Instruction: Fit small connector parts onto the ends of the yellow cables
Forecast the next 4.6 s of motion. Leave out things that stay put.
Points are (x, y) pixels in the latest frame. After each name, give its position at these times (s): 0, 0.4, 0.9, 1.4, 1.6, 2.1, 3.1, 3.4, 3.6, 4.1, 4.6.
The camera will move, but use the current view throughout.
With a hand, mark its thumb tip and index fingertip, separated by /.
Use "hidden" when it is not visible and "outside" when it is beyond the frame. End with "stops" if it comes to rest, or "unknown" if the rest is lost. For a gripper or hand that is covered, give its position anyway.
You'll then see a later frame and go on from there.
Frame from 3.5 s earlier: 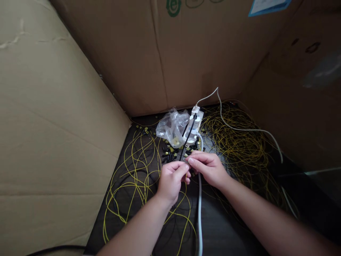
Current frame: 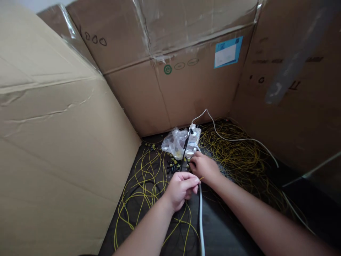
left hand: (199, 179)/(200, 184) (198, 178)/(199, 182) (194, 176)/(195, 178) (193, 175)/(194, 178) (192, 175)/(194, 177) (188, 170)/(190, 173) (184, 165)/(187, 168) (186, 167)/(188, 170) (186, 167)/(188, 170) (185, 168)/(186, 171) (186, 169)/(186, 173)
right hand: (190, 163)/(192, 165) (191, 160)/(193, 166) (191, 164)/(192, 167) (191, 164)/(193, 166) (190, 165)/(193, 167) (193, 161)/(194, 164) (188, 163)/(186, 167) (187, 164)/(186, 171) stops

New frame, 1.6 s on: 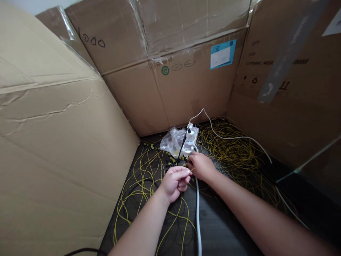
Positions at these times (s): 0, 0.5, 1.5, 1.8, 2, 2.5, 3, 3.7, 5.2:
left hand: (190, 172)/(191, 174) (186, 167)/(188, 171) (182, 162)/(184, 165) (183, 164)/(186, 168) (183, 165)/(185, 168) (183, 166)/(184, 169) (183, 166)/(184, 171) (184, 167)/(186, 170) (184, 166)/(186, 169)
right hand: (188, 163)/(191, 165) (190, 159)/(192, 162) (185, 161)/(183, 165) stops

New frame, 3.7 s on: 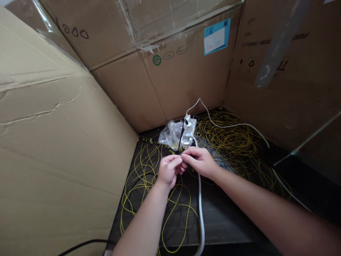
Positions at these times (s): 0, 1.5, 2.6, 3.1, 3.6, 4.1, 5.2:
right hand: (183, 156)/(181, 159) (184, 156)/(182, 158) (184, 156)/(183, 158) (185, 156)/(182, 159) (184, 156)/(182, 158) (184, 155)/(183, 158) (188, 149)/(186, 144)

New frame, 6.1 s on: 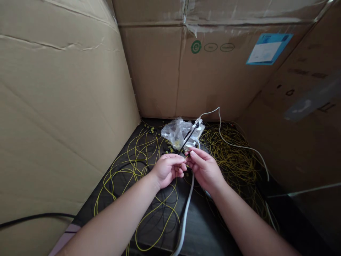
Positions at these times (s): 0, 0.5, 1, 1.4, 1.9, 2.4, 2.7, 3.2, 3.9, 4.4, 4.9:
right hand: (192, 153)/(190, 148) (192, 154)/(190, 148) (192, 154)/(190, 149) (191, 156)/(189, 150) (187, 159)/(184, 154) (187, 160)/(184, 154) (187, 159)/(187, 152) (189, 157)/(187, 154) stops

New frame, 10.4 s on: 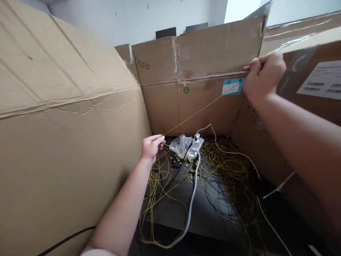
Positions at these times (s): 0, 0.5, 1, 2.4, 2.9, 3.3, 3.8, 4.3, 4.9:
thin yellow cable: (200, 112) (204, 116) (207, 125) (160, 183) (161, 185) (162, 185) (167, 170) (161, 156) (174, 146)
small black connector sleeve: (163, 136) (160, 141) hidden (165, 150) (159, 151) (158, 150) (151, 147) (140, 138) (170, 145)
left hand: (165, 137)/(164, 136) (161, 142)/(161, 141) (160, 147)/(159, 147) (165, 152)/(166, 150) (162, 151)/(161, 150) (158, 152)/(158, 151) (153, 148)/(152, 147) (142, 140)/(142, 138) (170, 147)/(172, 146)

